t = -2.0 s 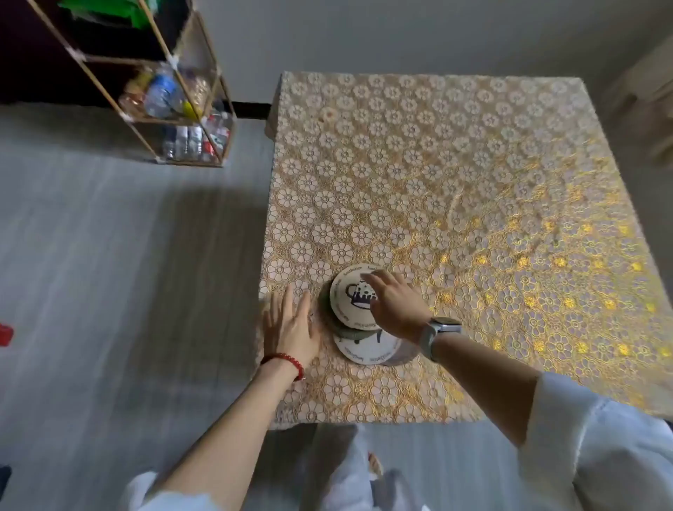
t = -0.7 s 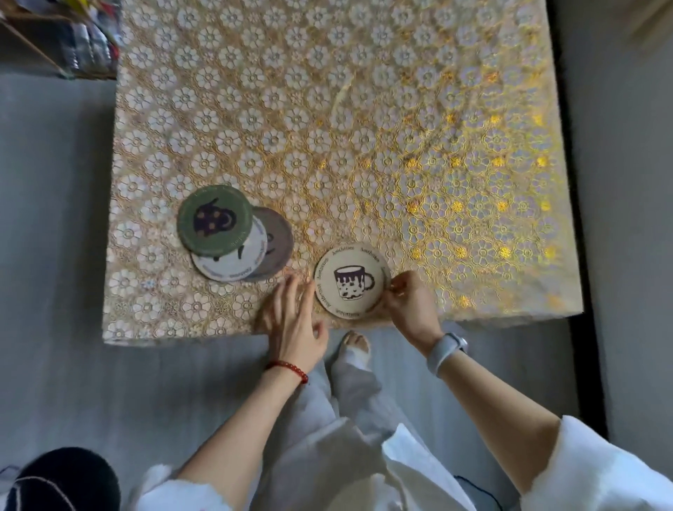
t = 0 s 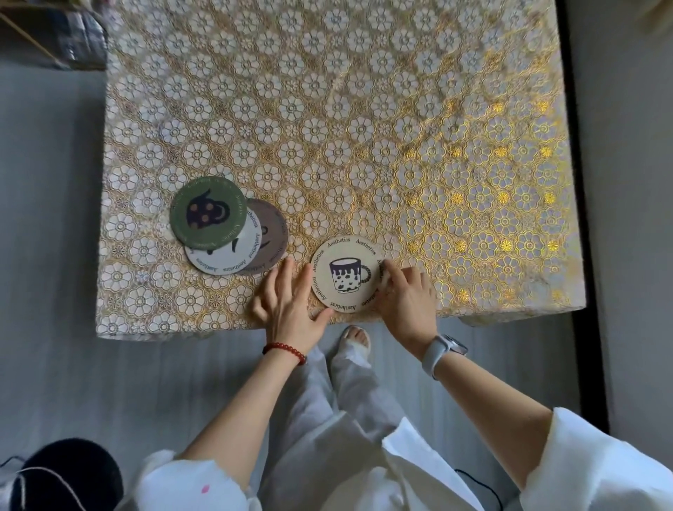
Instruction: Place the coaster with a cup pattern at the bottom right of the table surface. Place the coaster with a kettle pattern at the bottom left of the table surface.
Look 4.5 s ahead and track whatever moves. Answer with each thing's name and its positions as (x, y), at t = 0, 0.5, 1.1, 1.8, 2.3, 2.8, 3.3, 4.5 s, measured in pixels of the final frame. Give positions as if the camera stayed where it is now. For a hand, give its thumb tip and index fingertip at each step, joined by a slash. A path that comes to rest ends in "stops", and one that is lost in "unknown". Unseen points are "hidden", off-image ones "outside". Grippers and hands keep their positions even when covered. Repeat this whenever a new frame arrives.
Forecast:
green coaster with dotted kettle pattern: (208, 213) (208, 213) (208, 213) (226, 216) (209, 216) (140, 203) (108, 151) (182, 148)
left hand: (332, 309)/(309, 263) (330, 307)/(308, 260) (323, 305)/(309, 259) (177, 261)/(151, 226) (166, 264)/(152, 228) (36, 222)/(38, 203) outside (134, 89)/(170, 82)
right hand: (382, 289)/(387, 258) (381, 292)/(387, 259) (380, 286)/(389, 261) (224, 219)/(247, 203) (202, 205)/(200, 201) (90, 170)/(85, 155) (55, 120)/(58, 98) (136, 131)/(169, 136)

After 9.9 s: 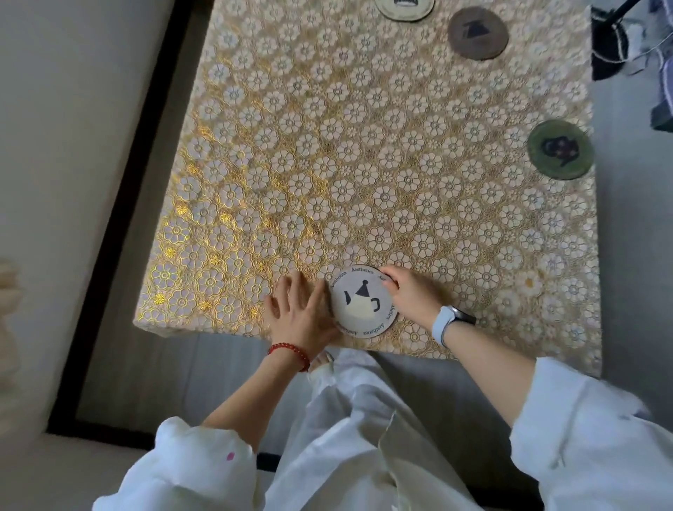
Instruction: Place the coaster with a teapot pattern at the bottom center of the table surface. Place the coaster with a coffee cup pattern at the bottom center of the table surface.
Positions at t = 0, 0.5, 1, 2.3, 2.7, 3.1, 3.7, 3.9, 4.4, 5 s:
left hand: (340, 326)/(321, 276) (350, 331)/(330, 281) (350, 330)/(334, 270) (318, 275)/(310, 250) (96, 238)/(99, 213) outside outside outside outside (444, 1)/outside
right hand: (385, 276)/(378, 267) (391, 277)/(387, 251) (389, 324)/(403, 278) (387, 266)/(388, 262) (182, 221)/(189, 222) outside/(3, 233) (137, 46)/(142, 49) (208, 28)/(209, 33) (425, 33)/(436, 47) (473, 45)/(493, 52)

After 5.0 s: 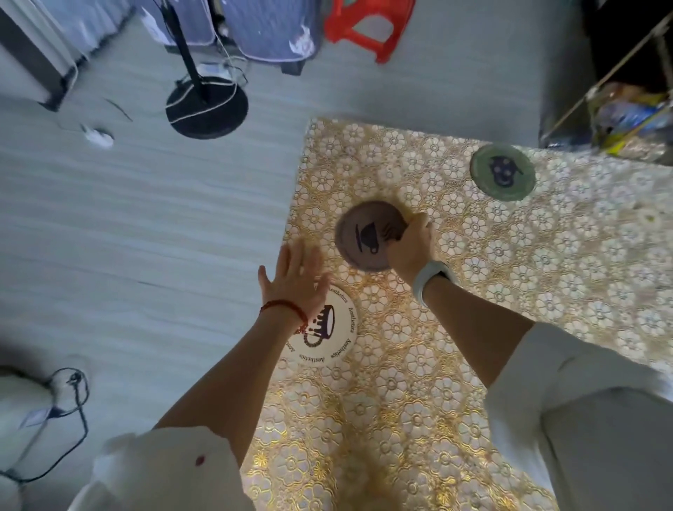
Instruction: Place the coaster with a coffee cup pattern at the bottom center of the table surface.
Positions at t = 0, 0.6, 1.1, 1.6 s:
brown coaster with coffee cup pattern: (371, 236) (508, 498) outside outside
left hand: (326, 270)/(315, 240) outside/(414, 459) outside outside
right hand: (399, 244)/(410, 223) (548, 480)/(539, 460) outside outside

